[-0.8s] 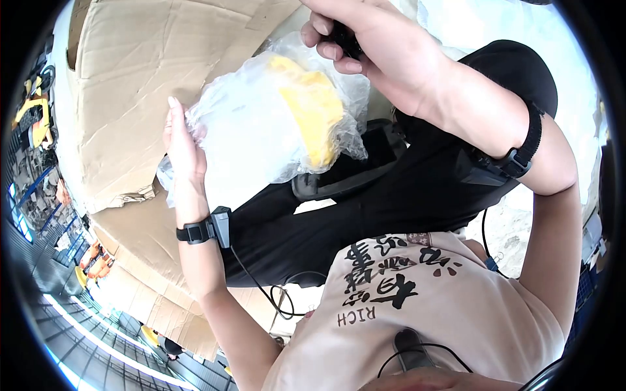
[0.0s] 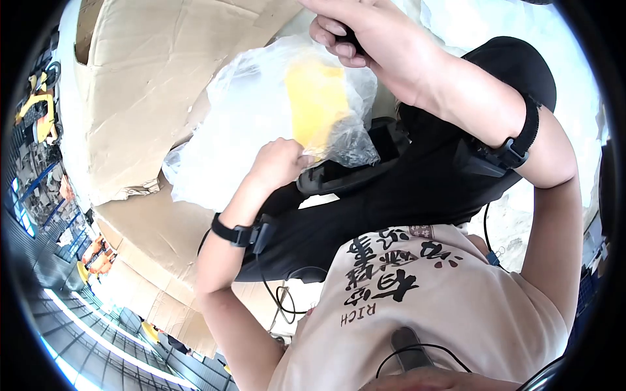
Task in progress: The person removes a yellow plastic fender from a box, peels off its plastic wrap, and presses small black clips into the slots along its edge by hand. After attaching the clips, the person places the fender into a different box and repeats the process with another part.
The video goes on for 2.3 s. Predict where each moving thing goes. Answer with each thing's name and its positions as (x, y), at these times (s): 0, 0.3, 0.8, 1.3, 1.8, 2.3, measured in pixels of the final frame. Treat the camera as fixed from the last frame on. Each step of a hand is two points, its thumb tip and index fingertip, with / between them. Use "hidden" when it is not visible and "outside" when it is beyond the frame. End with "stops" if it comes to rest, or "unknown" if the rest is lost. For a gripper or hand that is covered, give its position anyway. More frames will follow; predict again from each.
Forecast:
yellow plastic fender: (315, 104) (289, 103) (260, 124) (260, 124) (260, 124) (259, 107)
translucent plastic wrap: (245, 122) (229, 173) (143, 241) (201, 193) (186, 187) (179, 193)
handful of small black clips: (349, 39) (352, 37) (347, 39) (348, 48) (342, 52) (336, 51)
left hand: (309, 155)/(295, 159) (169, 235)/(174, 240) (70, 341)/(61, 327) (179, 212)/(168, 219) (224, 187)/(226, 184) (299, 127)/(282, 115)
right hand: outside/(337, 35) outside/(336, 32) outside/(335, 34) (299, 0)/(331, 42) (294, 9)/(324, 48) (290, 30)/(303, 56)

